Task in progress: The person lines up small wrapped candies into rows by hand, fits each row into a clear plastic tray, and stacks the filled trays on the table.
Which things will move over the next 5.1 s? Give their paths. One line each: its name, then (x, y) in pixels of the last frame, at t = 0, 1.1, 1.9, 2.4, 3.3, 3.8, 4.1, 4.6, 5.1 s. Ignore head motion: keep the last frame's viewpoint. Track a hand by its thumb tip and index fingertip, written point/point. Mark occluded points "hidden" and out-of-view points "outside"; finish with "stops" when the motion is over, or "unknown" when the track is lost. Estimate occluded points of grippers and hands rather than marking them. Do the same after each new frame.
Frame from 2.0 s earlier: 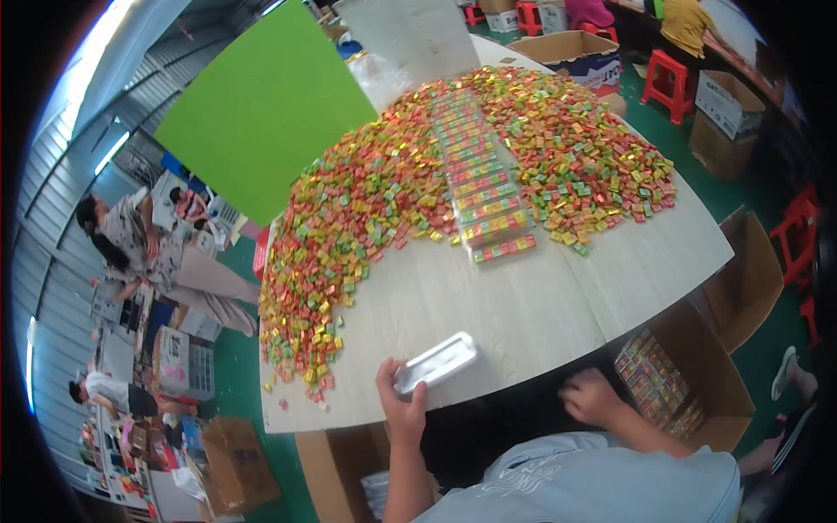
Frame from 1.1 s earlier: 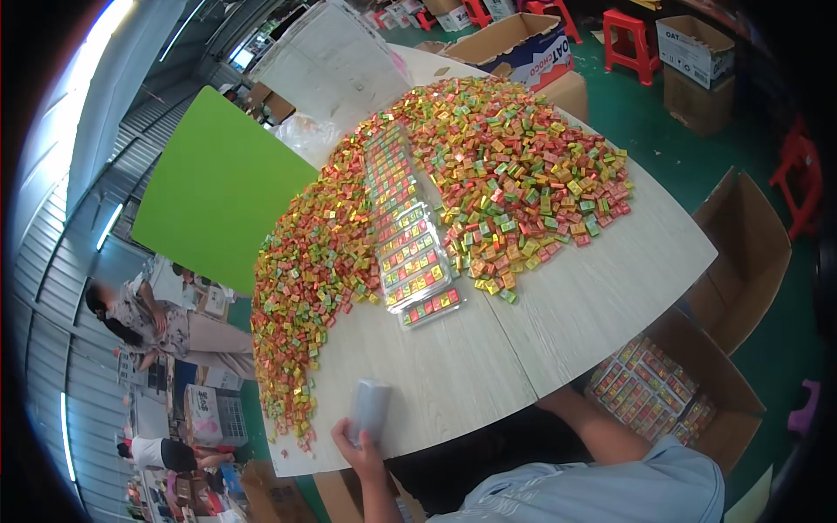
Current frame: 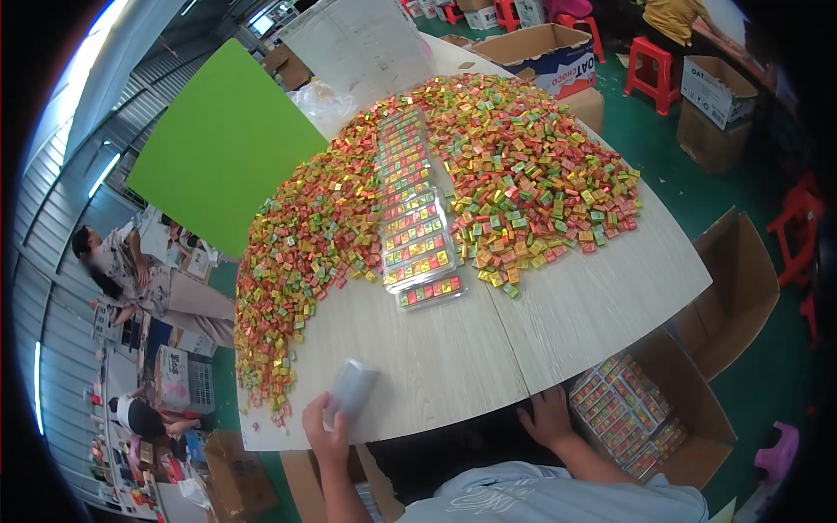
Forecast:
stack of clear plastic trays: (349, 395) (344, 404) (350, 410) stops
left hand: (341, 414)/(326, 396) (333, 421)/(321, 412) (339, 433)/(326, 411) (302, 403)/(283, 389) (305, 369)/(290, 359) (310, 357)/(291, 341) (316, 358)/(302, 343) (328, 391)/(319, 374) (329, 378)/(323, 365)
right hand: (519, 413)/(528, 386) (506, 404)/(516, 380) (375, 472)/(369, 453) (315, 321)/(305, 311) (321, 329)/(308, 322) (324, 348)/(313, 342) (334, 352)/(323, 347) (365, 364)/(348, 359) (346, 334)/(341, 331)

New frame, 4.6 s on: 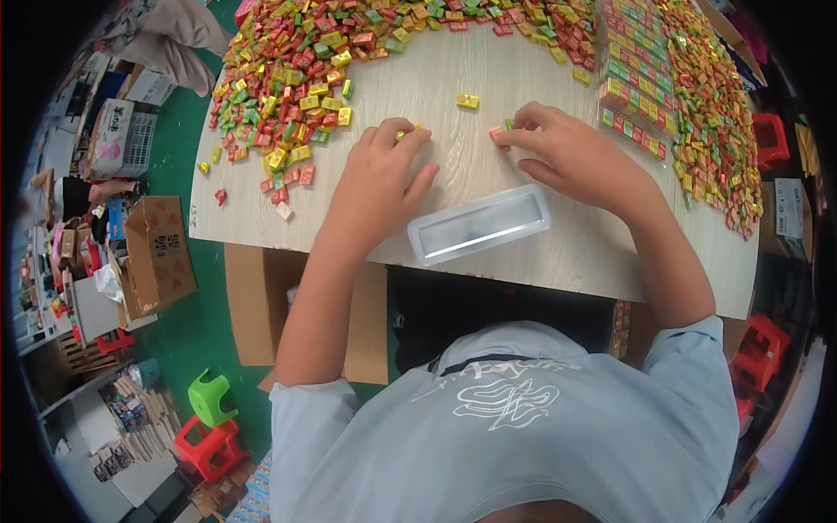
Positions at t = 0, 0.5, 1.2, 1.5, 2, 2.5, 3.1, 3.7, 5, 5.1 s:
row of mostly yellow and green candies: (411, 133) (435, 129) (451, 116) (455, 125) (451, 146) (453, 145) (456, 144) (459, 144) (456, 147) (454, 148)
left hand: (430, 169)/(424, 135) (444, 149)/(435, 123) (451, 135)/(441, 103) (452, 137)/(447, 112) (447, 161)/(442, 134) (446, 162)/(439, 134) (392, 138)/(372, 110) (371, 141)/(357, 122) (438, 168)/(434, 134) (443, 165)/(440, 139)
right hand: (528, 160)/(501, 137) (500, 99)/(491, 90) (490, 124)/(480, 111) (482, 132)/(475, 120) (481, 147)/(478, 136) (502, 53)/(507, 44) (504, 140)/(501, 125) (507, 144)/(493, 114) (480, 158)/(469, 125) (476, 158)/(468, 134)

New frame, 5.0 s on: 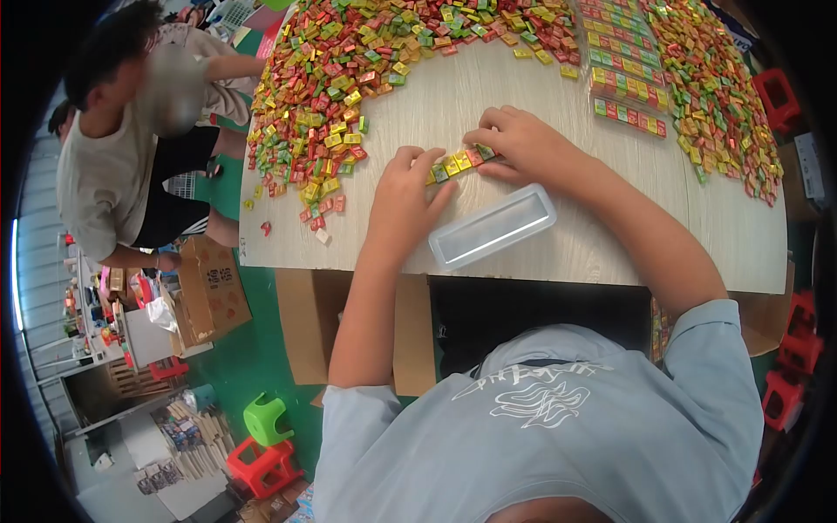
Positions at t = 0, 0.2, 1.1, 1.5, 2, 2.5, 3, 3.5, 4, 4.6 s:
stack of clear plastic trays: (492, 228) (492, 228) (492, 228) (492, 228) (492, 228) (492, 228) (492, 228) (493, 230) (503, 224) (508, 225)
row of mostly yellow and green candies: (462, 162) (460, 163) (447, 161) (476, 226) (489, 233) (485, 223) (488, 225) (482, 221) (629, 151) (623, 112)
clear plastic tray: hidden hidden hidden hidden (488, 233) (483, 223) (487, 227) (482, 222) (629, 152) (623, 114)
left hand: (448, 184)/(440, 153) (453, 180)/(447, 157) (455, 181)/(438, 150) (484, 242)/(466, 215) (482, 263)/(464, 241) (477, 270)/(463, 247) (479, 256)/(462, 240) (484, 251)/(444, 211) (479, 245)/(457, 209) (484, 248)/(459, 213)
right hand: (485, 169)/(470, 140) (481, 169)/(471, 149) (485, 167)/(464, 147) (516, 235)/(499, 213) (517, 239)/(509, 217) (539, 256)/(518, 224) (515, 237)/(508, 217) (526, 223)/(523, 213) (654, 172)/(653, 158) (645, 133)/(644, 111)

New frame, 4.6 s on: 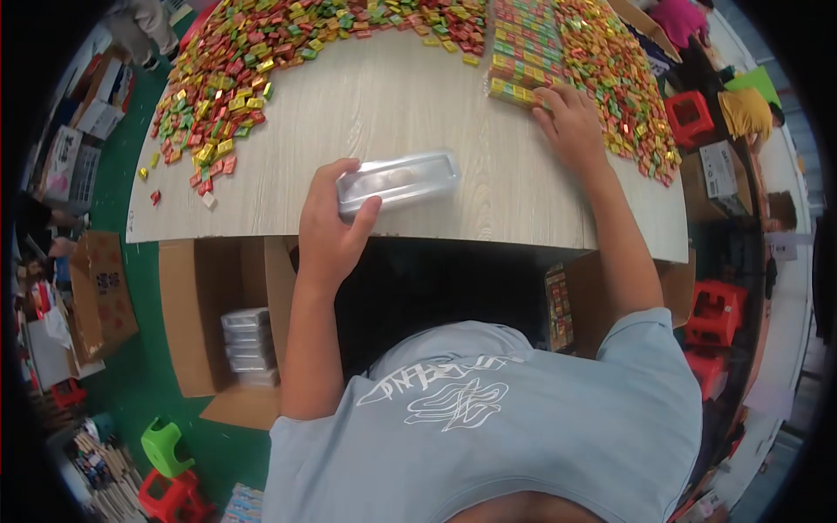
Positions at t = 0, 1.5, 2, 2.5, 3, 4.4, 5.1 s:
stack of clear plastic trays: (398, 183) (419, 209) stops
row of red, orange and green candies: hidden (393, 112) (393, 107) (391, 108) (390, 112) (379, 139) (383, 140)
left hand: (372, 196)/(350, 163) (336, 146)/(331, 123) (388, 156)/(392, 142) (377, 130)/(380, 102) (373, 128)/(368, 95) (363, 155)/(372, 140) (333, 123)/(331, 112)
right hand: (538, 109)/(539, 91) (411, 95)/(408, 90) (405, 116)/(406, 106) (407, 117)/(404, 109) (409, 117)/(406, 108) (401, 141)/(397, 137) (416, 111)/(415, 107)

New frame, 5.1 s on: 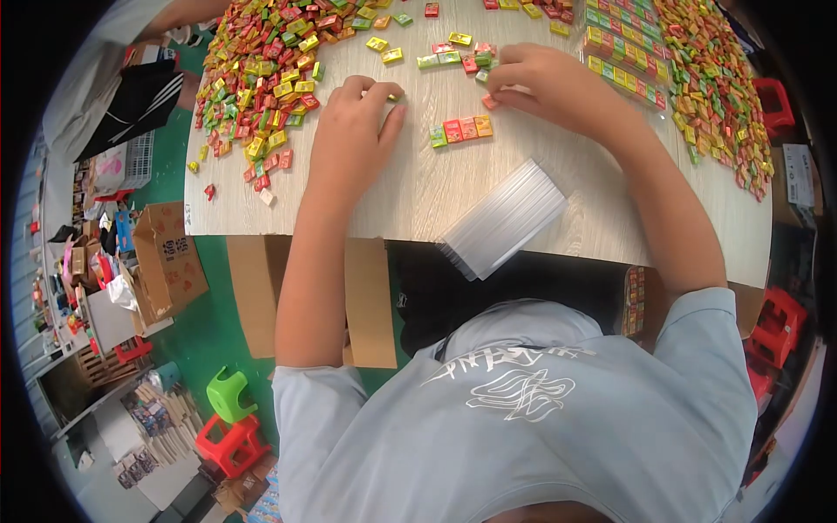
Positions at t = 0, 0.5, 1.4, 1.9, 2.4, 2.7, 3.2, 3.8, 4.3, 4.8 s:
stack of clear plastic trays: (502, 220) (502, 220) (502, 220) (502, 220) (500, 211) (497, 192) (513, 210) stops
row of red, orange and green candies: (462, 131) (460, 131) (469, 128) (471, 130) (471, 130) (471, 130) (471, 130) (471, 129) (471, 129) (494, 168)
left hand: (400, 110)/(395, 96) (424, 159)/(416, 135) (440, 152)/(440, 128) (424, 152)/(407, 107) (465, 266)/(439, 227) (462, 245)/(442, 203) (392, 188)/(358, 141) (457, 144)/(451, 123) (465, 142)/(454, 121) (486, 179)/(476, 153)
right hand: (499, 96)/(498, 90) (504, 85)/(499, 80) (506, 131)/(494, 111) (518, 118)/(507, 92) (548, 232)/(521, 159) (563, 220)/(565, 181) (574, 148)/(562, 110) (494, 144)/(484, 115) (493, 142)/(486, 121) (537, 177)/(528, 144)

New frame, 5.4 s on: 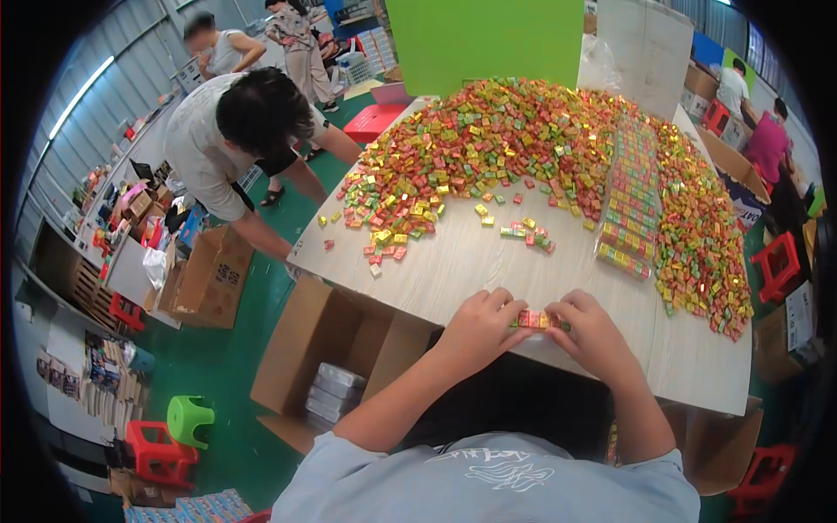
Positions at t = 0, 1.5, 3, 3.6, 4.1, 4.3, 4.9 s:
row of red, orange and green candies: (534, 320) (530, 326) (621, 256) stops
clear plastic tray: (534, 323) (529, 327) (620, 257) stops
small bunch of red and green candies: hidden hidden (548, 242) (538, 238) (538, 245) (534, 247) (532, 259)
green wrapped candy: hidden hidden hidden (542, 241) (557, 249) (558, 248) (545, 263)
left hand: (525, 333)/(523, 307) (510, 346)/(510, 319) (516, 334)/(508, 295) (535, 251)/(542, 231) (528, 259)/(535, 247) (528, 257)/(534, 248) (526, 271)/(532, 261)
right hand: (552, 334)/(551, 313) (547, 338)/(545, 319) (631, 269)/(634, 257) (549, 253)/(546, 241) (572, 257)/(564, 246) (572, 247)/(561, 235) (552, 266)/(547, 256)

